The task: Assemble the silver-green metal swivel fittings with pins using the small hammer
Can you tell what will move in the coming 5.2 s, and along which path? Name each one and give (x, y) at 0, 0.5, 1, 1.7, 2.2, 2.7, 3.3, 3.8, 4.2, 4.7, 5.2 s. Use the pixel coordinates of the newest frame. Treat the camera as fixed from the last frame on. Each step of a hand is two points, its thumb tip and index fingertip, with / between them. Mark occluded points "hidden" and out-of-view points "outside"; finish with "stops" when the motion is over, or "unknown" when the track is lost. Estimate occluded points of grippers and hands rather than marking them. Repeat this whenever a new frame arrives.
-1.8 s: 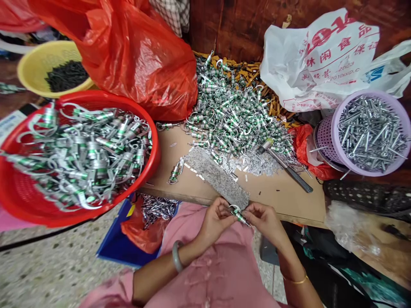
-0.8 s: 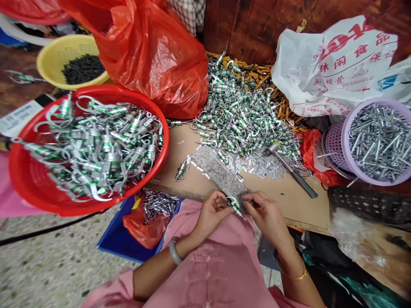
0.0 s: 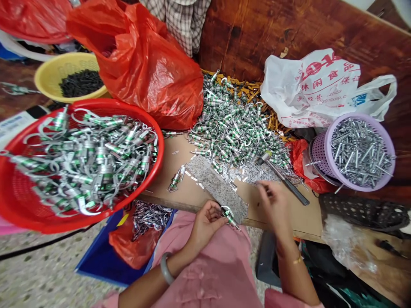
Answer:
small hammer with dark handle: (282, 177) (277, 195) (287, 198) (285, 181) stops
silver-green hooked swivel fitting: (230, 217) (230, 218) (229, 217) (231, 221) (231, 221) (228, 220) (234, 219) (235, 226) (238, 229) (231, 219) (231, 218)
left hand: (230, 219)/(219, 212) (230, 219)/(219, 212) (229, 219)/(221, 209) (228, 218)/(231, 219) (229, 219)/(229, 220) (230, 220)/(225, 222) (228, 219)/(232, 222) (229, 227)/(233, 230) (239, 234)/(229, 223) (229, 220)/(218, 211) (230, 220)/(219, 211)
right hand: (259, 186)/(255, 183) (265, 187)/(259, 178) (275, 190)/(271, 181) (249, 191)/(244, 189) (240, 210)/(234, 209) (233, 216)/(230, 218) (236, 222)/(232, 217) (235, 227)/(233, 226) (240, 225)/(241, 232) (251, 190)/(251, 191) (249, 200)/(245, 198)

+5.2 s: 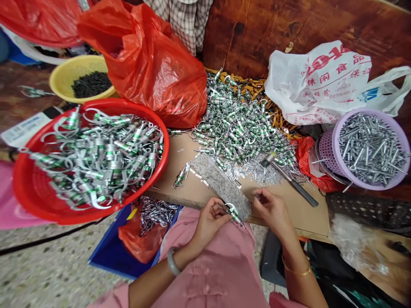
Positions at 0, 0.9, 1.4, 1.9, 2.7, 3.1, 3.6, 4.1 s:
small hammer with dark handle: (290, 179) (290, 179) (288, 179) (275, 201) (288, 175) stops
left hand: (233, 217)/(222, 208) (234, 215)/(223, 208) (232, 214)/(220, 206) (232, 213)/(221, 206) (230, 211)/(232, 212) stops
right hand: (253, 198)/(248, 196) (238, 208)/(235, 210) (272, 172)/(270, 168) (260, 197)/(253, 189) (263, 174)/(259, 172) (256, 186)/(254, 188) (245, 185)/(243, 184) (260, 185)/(253, 182)

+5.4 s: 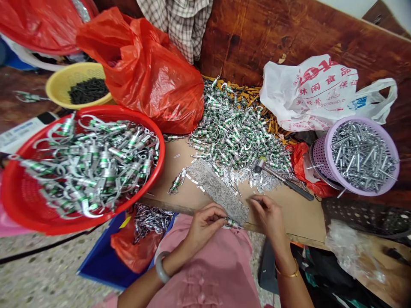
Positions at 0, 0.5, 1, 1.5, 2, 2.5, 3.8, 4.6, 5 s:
small hammer with dark handle: (284, 181) (284, 181) (284, 181) (284, 181) (284, 181) (284, 181) (274, 212) (291, 197) (294, 186)
silver-green hooked swivel fitting: (231, 223) (228, 222) (227, 221) (231, 234) (237, 230) (229, 221) (228, 220) hidden hidden
left hand: (228, 219)/(227, 221) (227, 221)/(223, 222) (226, 218)/(225, 220) (231, 230)/(229, 231) (235, 232)/(224, 219) (230, 226)/(219, 215) (229, 223)/(217, 213) (201, 178)/(200, 173) (184, 185)/(183, 178)
right hand: (253, 199)/(251, 201) (233, 219)/(230, 222) (233, 224)/(231, 222) (235, 232)/(233, 232) (246, 218)/(247, 225) (257, 199)/(253, 194) (262, 210)/(252, 199) (274, 179)/(272, 173) (276, 169)/(273, 165)

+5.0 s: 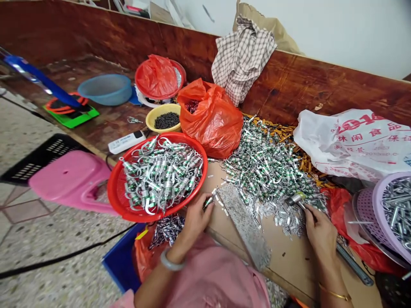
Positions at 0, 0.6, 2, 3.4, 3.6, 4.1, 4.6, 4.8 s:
small hammer with dark handle: (330, 238) (328, 227) stops
silver-green hooked swivel fitting: (208, 201) (244, 234) (255, 258) (257, 252) stops
left hand: (213, 203)/(213, 197) (245, 240)/(249, 229) (250, 259)/(250, 262) (260, 244)/(258, 249) (260, 243)/(258, 248) stops
right hand: (306, 210)/(303, 204) (274, 217)/(267, 209) (293, 215)/(293, 214) (259, 216)/(252, 213) (252, 215)/(246, 210) (260, 217)/(260, 218) (268, 212)/(269, 210) (267, 212)/(268, 210)

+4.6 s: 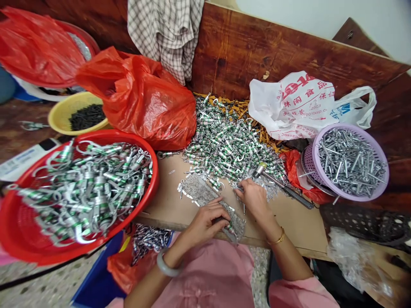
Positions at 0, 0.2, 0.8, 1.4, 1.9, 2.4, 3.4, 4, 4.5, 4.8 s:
silver-green hooked swivel fitting: (229, 228) (229, 228) (227, 228) (229, 225) (228, 223) (230, 223) (231, 223) (229, 238) (223, 235) (222, 237)
left hand: (231, 221)/(230, 225) (230, 221)/(229, 225) (228, 220)/(228, 224) (229, 219)/(229, 223) (225, 216)/(227, 220) (226, 216)/(228, 220) (227, 217)/(228, 219) (224, 233)/(226, 233) (222, 234)/(221, 236) (221, 235)/(222, 235)
right hand: (239, 190)/(240, 187) (238, 190)/(239, 188) (289, 175)/(286, 172) (249, 205)/(249, 208) (257, 214)/(249, 212) (251, 218)/(249, 219) (232, 199)/(230, 200) (245, 205)/(244, 207) (228, 232)/(228, 233) (225, 236)/(225, 238)

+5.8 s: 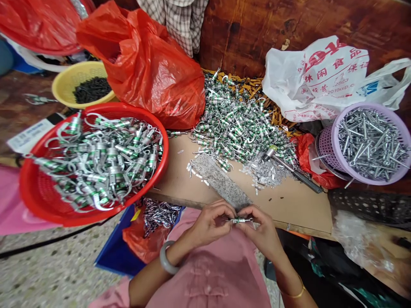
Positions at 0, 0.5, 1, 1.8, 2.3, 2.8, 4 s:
silver-green hooked swivel fitting: (241, 221) (243, 231) (241, 221) (237, 214) stops
left hand: (231, 222)/(235, 225) (242, 227)/(238, 225) (242, 222)/(230, 213) (237, 217)/(226, 210) stops
right hand: (235, 222)/(237, 219) (243, 225)/(244, 232) (251, 210)/(253, 217) (249, 208)/(243, 208) (247, 203)/(244, 205) (239, 208)/(239, 210) (278, 164)/(276, 160)

